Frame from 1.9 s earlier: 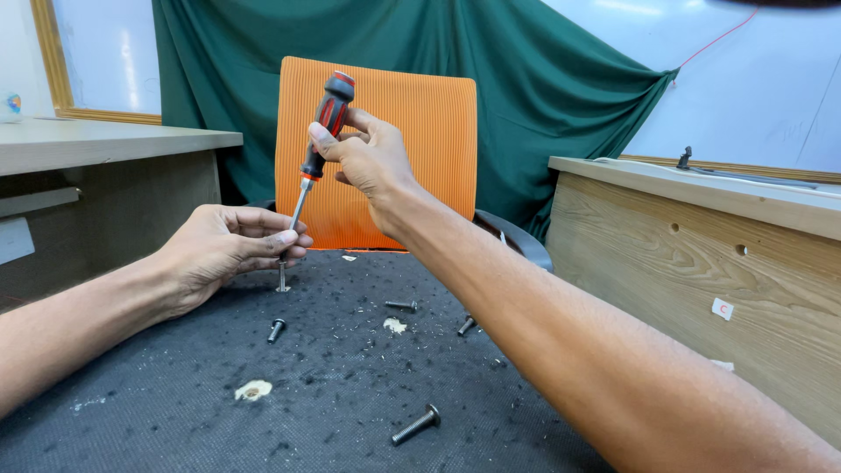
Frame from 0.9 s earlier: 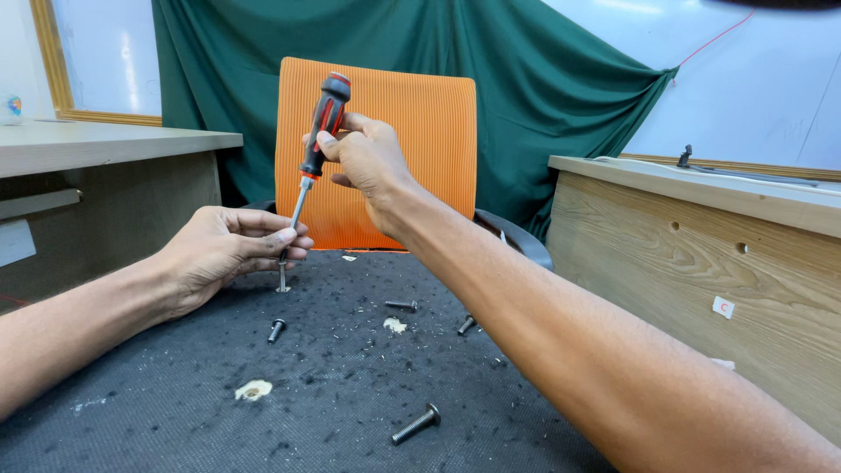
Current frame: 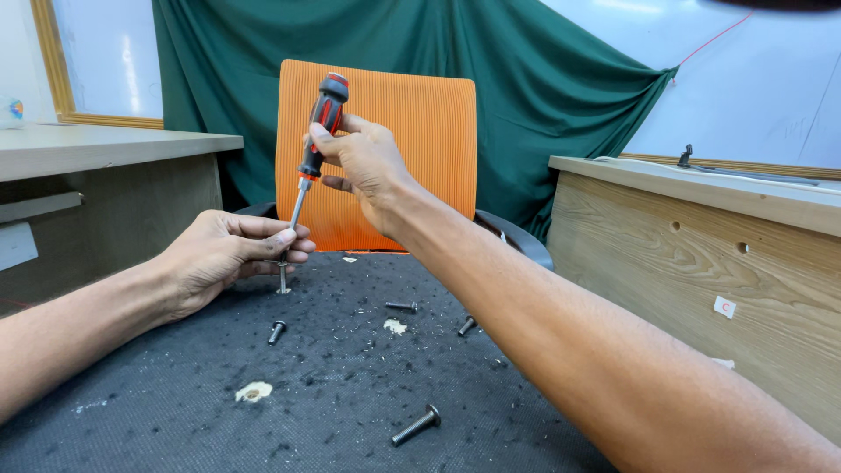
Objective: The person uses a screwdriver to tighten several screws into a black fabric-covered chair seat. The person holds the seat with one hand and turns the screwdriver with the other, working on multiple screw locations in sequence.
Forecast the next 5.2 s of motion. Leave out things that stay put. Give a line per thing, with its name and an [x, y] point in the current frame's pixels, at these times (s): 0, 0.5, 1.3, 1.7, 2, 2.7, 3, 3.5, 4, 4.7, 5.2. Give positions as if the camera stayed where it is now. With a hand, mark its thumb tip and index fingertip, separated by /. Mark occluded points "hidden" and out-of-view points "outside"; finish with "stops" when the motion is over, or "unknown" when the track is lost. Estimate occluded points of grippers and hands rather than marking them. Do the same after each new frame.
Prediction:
left hand: [287, 236]/[304, 237] [288, 237]/[304, 237] [289, 290]/[283, 289] stops
right hand: [312, 127]/[309, 132] [313, 132]/[316, 137] [310, 127]/[310, 130] [302, 126]/[309, 136] [310, 132]/[302, 129] [313, 128]/[310, 119] [295, 132]/[307, 128] [305, 131]/[318, 122] [306, 133]/[320, 125] stops

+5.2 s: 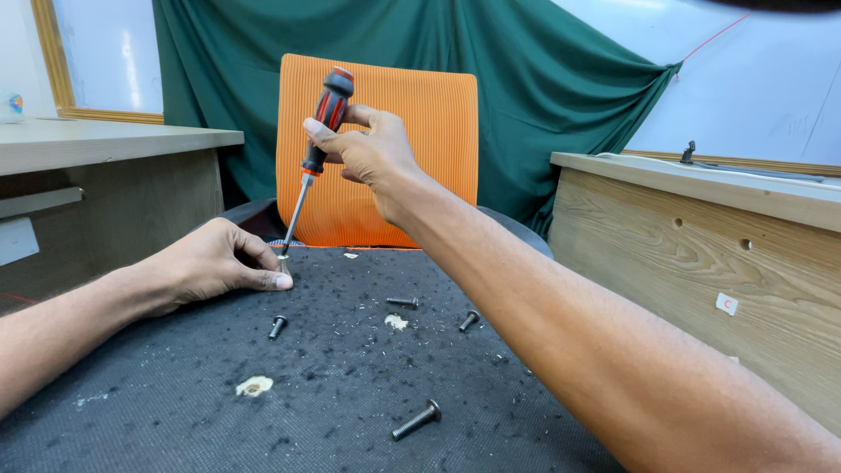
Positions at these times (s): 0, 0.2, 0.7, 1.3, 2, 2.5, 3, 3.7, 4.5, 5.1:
right hand: [311, 128]/[322, 132] [316, 122]/[316, 129] [307, 126]/[320, 129] [303, 127]/[313, 113] [310, 124]/[322, 132] [302, 130]/[305, 127] [320, 129]/[310, 130] [311, 124]/[316, 130] [321, 116]/[323, 128] [309, 133]/[320, 123]

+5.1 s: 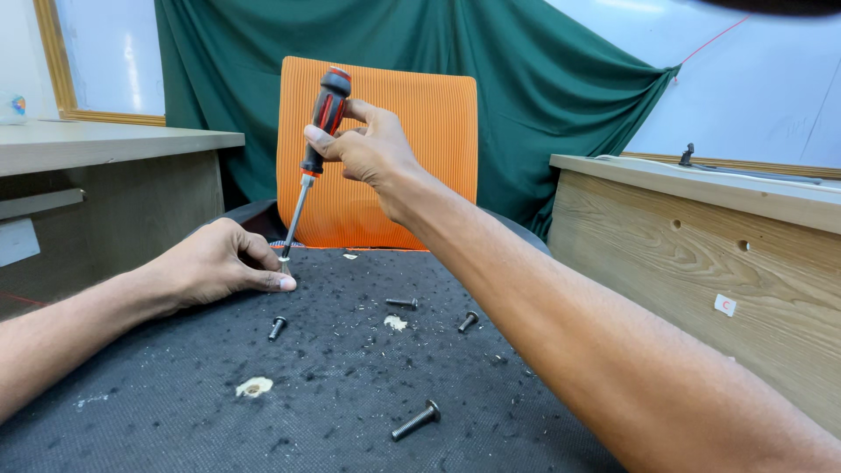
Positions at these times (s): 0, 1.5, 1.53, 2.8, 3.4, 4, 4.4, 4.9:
red and black screwdriver: [315, 154] [310, 152] [310, 152] [312, 153] [315, 153] [304, 152] [218, 307] [219, 379]
left hand: [294, 286]/[287, 282] [294, 286]/[287, 283] [294, 286]/[287, 283] [299, 287]/[283, 285] [294, 286]/[285, 285] [292, 288]/[289, 284] [290, 266]/[299, 251] [284, 282]/[282, 287]
right hand: [310, 134]/[321, 124] [306, 128]/[305, 130] [304, 129]/[308, 130] [312, 130]/[309, 128] [306, 134]/[320, 126] [325, 137]/[319, 126] [253, 176]/[259, 182] [274, 251]/[275, 245]

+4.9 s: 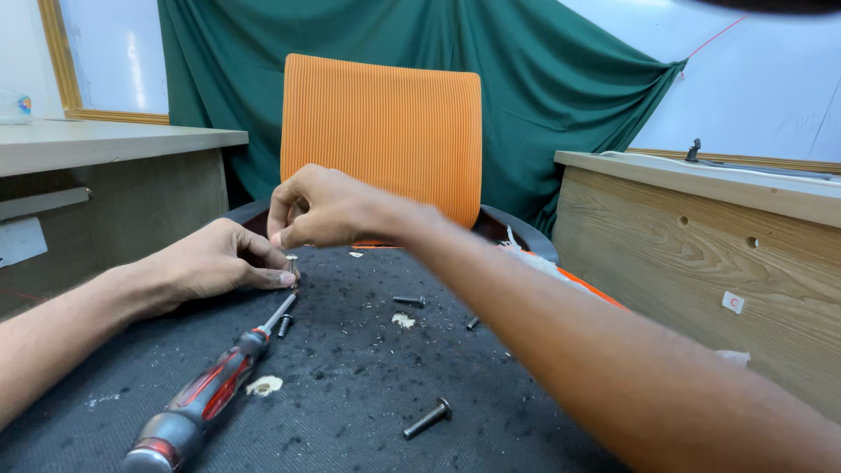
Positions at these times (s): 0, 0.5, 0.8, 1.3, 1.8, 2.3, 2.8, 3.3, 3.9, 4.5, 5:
red and black screwdriver: [226, 374] [217, 367] [234, 215] [352, 130] [309, 155] [317, 148] [318, 149] [293, 146] [296, 146] [299, 148] [301, 151]
left hand: [289, 279]/[287, 284] [270, 290]/[273, 290] [287, 281]/[290, 283] [296, 278]/[292, 281] [297, 278]/[288, 286] [297, 277]/[291, 282] [297, 278]/[293, 279] [295, 286]/[292, 282] stops
right hand: [279, 248]/[280, 243] [271, 347]/[245, 342] [293, 220]/[298, 214] [318, 149]/[329, 150] [283, 196]/[298, 180] [290, 187]/[308, 171] [304, 134]/[301, 163] [283, 149]/[285, 147] [279, 149]/[286, 155] [283, 148]/[289, 154] [294, 146]/[289, 141]

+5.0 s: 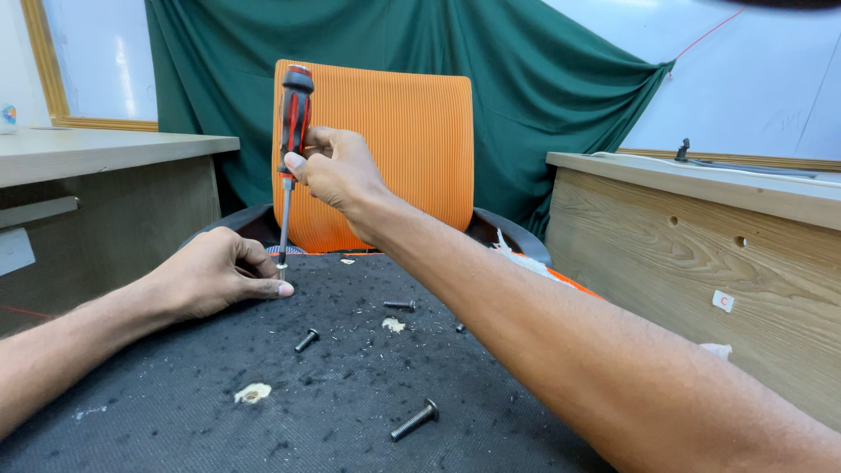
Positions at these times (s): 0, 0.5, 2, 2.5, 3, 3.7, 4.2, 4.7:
left hand: [291, 293]/[275, 290] [290, 292]/[279, 291] [302, 285]/[275, 291] [234, 257]/[250, 275] [236, 249]/[230, 274] [285, 290]/[289, 288] [294, 292]/[288, 288] [301, 292]/[286, 292]
right hand: [282, 151]/[277, 147] [292, 149]/[290, 156] [274, 141]/[285, 159] [285, 142]/[301, 161] [278, 141]/[297, 160] [281, 140]/[294, 153] stops

